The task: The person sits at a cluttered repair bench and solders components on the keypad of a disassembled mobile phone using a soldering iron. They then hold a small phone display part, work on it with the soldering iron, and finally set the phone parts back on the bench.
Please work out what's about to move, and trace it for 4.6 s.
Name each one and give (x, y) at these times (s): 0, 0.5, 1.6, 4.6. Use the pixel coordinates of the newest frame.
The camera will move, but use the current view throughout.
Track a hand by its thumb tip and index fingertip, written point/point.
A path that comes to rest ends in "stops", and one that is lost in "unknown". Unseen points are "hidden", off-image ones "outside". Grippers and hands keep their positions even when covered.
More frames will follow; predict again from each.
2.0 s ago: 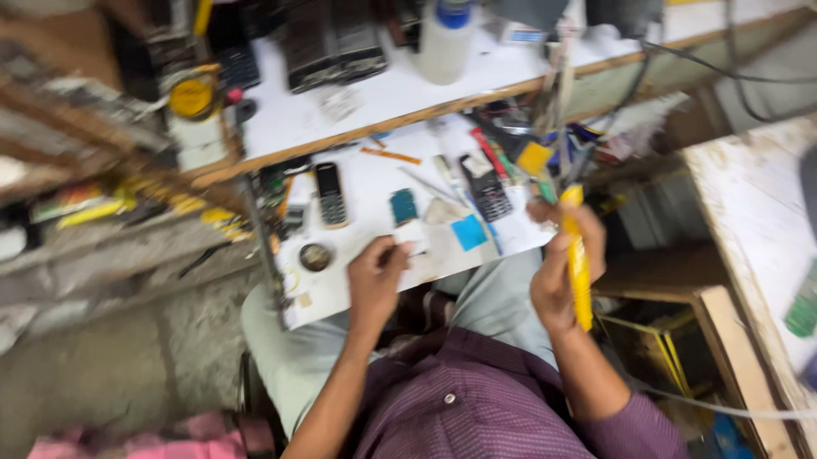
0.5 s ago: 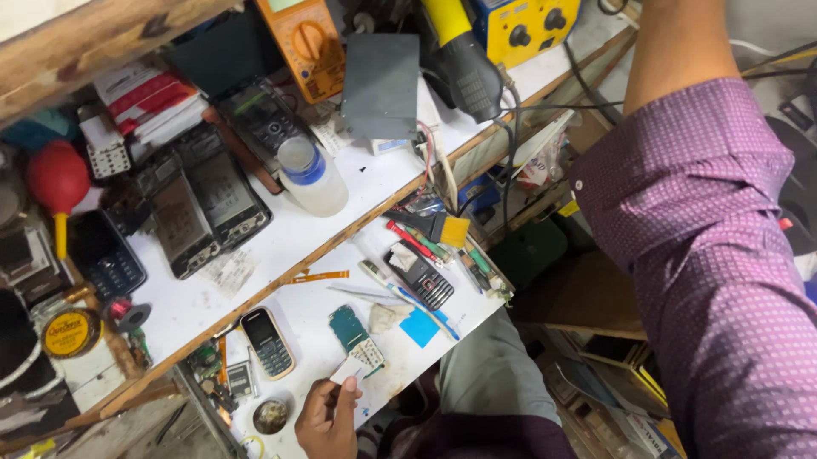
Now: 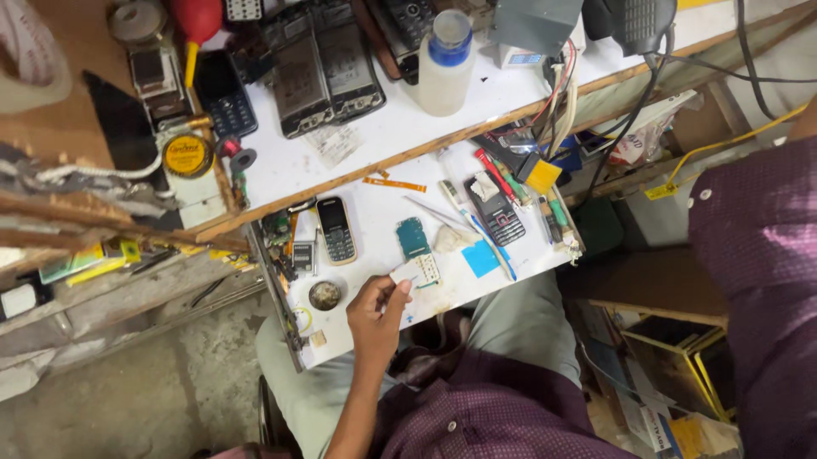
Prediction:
small white phone display: (405, 273) (407, 269) hidden (372, 272)
teal phone circuit board with keypad: (417, 251) (417, 251) (418, 250) (423, 269)
small off-white cleaning rag: (453, 238) (453, 238) (489, 256) hidden
left hand: (406, 284)/(404, 286) (398, 295)/(394, 295) (426, 282)/(385, 246) (427, 309)/(398, 274)

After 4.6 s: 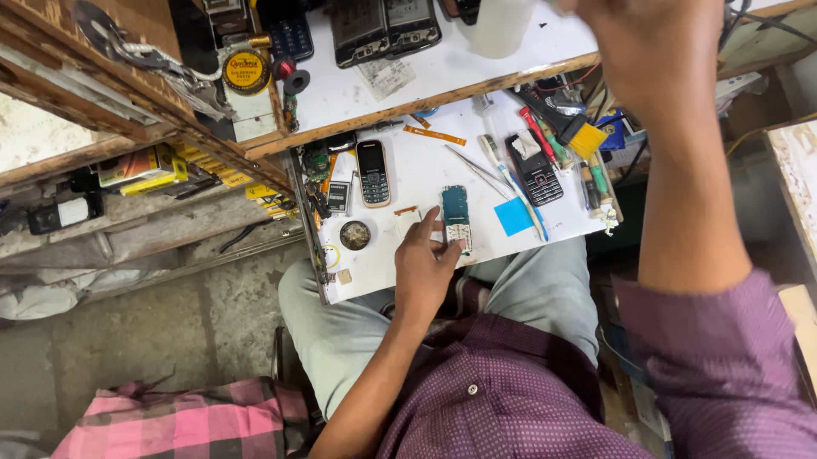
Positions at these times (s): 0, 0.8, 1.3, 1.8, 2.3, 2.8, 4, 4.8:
small off-white cleaning rag: hidden (468, 236) (469, 241) (463, 236) (449, 242) hidden (457, 243) (457, 247)
left hand: (462, 242)/(436, 207) (456, 250)/(435, 221) (449, 249)/(432, 222) stops

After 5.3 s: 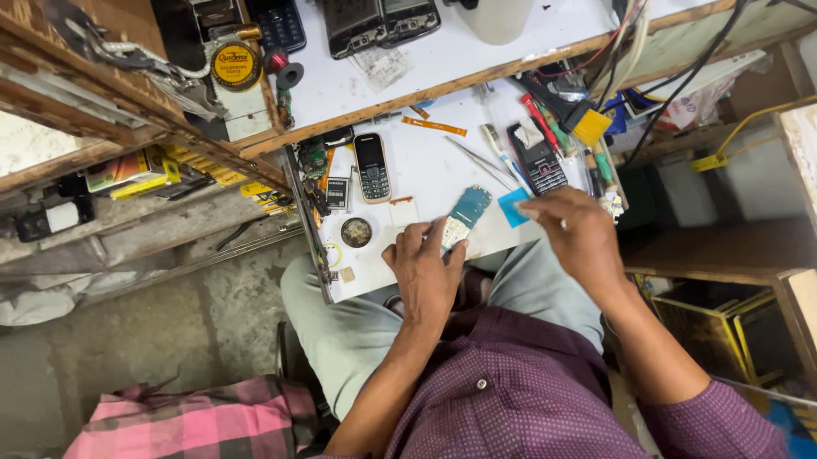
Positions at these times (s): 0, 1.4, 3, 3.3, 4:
teal phone circuit board with keypad: (463, 218) (472, 214) (460, 221) (458, 224) (444, 227)
small off-white cleaning rag: (527, 214) (494, 237) hidden hidden (464, 239)
left hand: (464, 247)/(444, 220) (462, 262)/(477, 170) (461, 271)/(449, 188) (466, 275)/(447, 186) (454, 270)/(426, 192)
right hand: (531, 217)/(521, 208) (503, 234)/(488, 222) unknown

